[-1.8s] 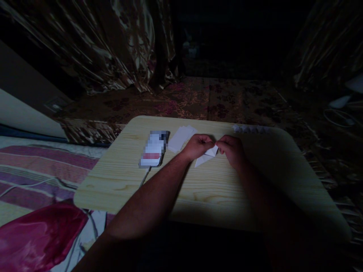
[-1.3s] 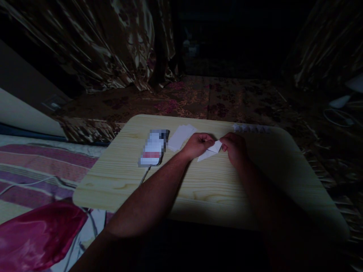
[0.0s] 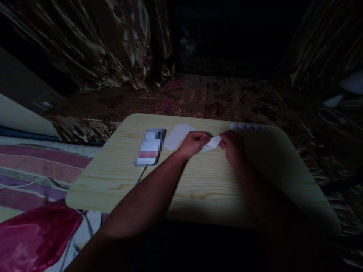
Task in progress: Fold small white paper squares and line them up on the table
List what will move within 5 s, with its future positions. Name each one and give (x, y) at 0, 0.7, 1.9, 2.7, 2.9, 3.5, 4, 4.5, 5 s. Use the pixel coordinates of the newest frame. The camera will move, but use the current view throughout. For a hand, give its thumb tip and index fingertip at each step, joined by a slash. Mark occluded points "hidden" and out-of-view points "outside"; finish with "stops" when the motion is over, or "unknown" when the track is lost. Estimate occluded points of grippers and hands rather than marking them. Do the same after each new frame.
white paper square: (213, 144) (212, 140) (210, 142) (211, 143) (210, 143) (211, 141) (213, 137) stops
right hand: (220, 134)/(222, 140) (217, 135)/(218, 139) (214, 138)/(214, 141) (214, 138)/(214, 141) (213, 139)/(213, 141) (214, 138)/(214, 140) (213, 140)/(215, 144) stops

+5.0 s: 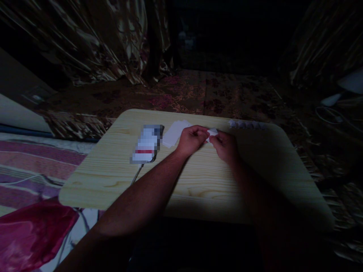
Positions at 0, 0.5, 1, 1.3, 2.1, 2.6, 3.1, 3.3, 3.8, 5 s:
white paper square: (212, 134) (212, 136) (210, 137) (209, 137) (209, 138) (208, 140) (207, 139) (208, 138) (209, 141) (209, 141)
right hand: (210, 137)/(212, 144) (209, 139)/(207, 139) (209, 140)/(207, 139) (211, 138)/(214, 137) (213, 134)/(214, 131) (213, 136)/(210, 134) (211, 135)/(211, 134) (211, 135)/(211, 134) (212, 137)/(212, 134) (212, 135)/(214, 135)

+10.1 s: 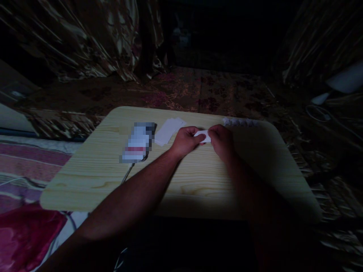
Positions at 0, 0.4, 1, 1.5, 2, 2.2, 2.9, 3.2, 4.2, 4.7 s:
white paper square: (205, 137) (203, 137) (203, 138) (203, 133) (202, 132) (202, 130) (202, 127) (201, 124) (204, 130) (204, 131)
left hand: (208, 136)/(203, 138) (207, 135)/(202, 138) (208, 136)/(203, 139) (207, 136)/(202, 134) (204, 134)/(200, 126) (203, 133)/(199, 121) (205, 132)/(194, 123) (203, 131)/(193, 118) (201, 132)/(197, 131) (202, 129)/(195, 132)

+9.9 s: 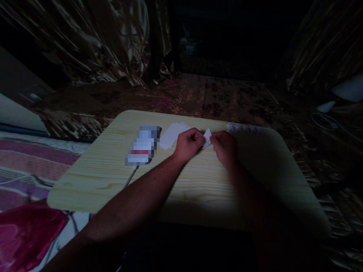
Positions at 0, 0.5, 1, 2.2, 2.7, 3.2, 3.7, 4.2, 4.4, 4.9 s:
right hand: (211, 137)/(212, 139) (209, 138)/(210, 141) (210, 139)/(210, 141) (207, 140)/(209, 145) (207, 140)/(206, 143) (204, 142)/(204, 142) (204, 144)/(202, 141) (208, 139)/(211, 134) (208, 140)/(208, 137) (208, 138)/(208, 139)

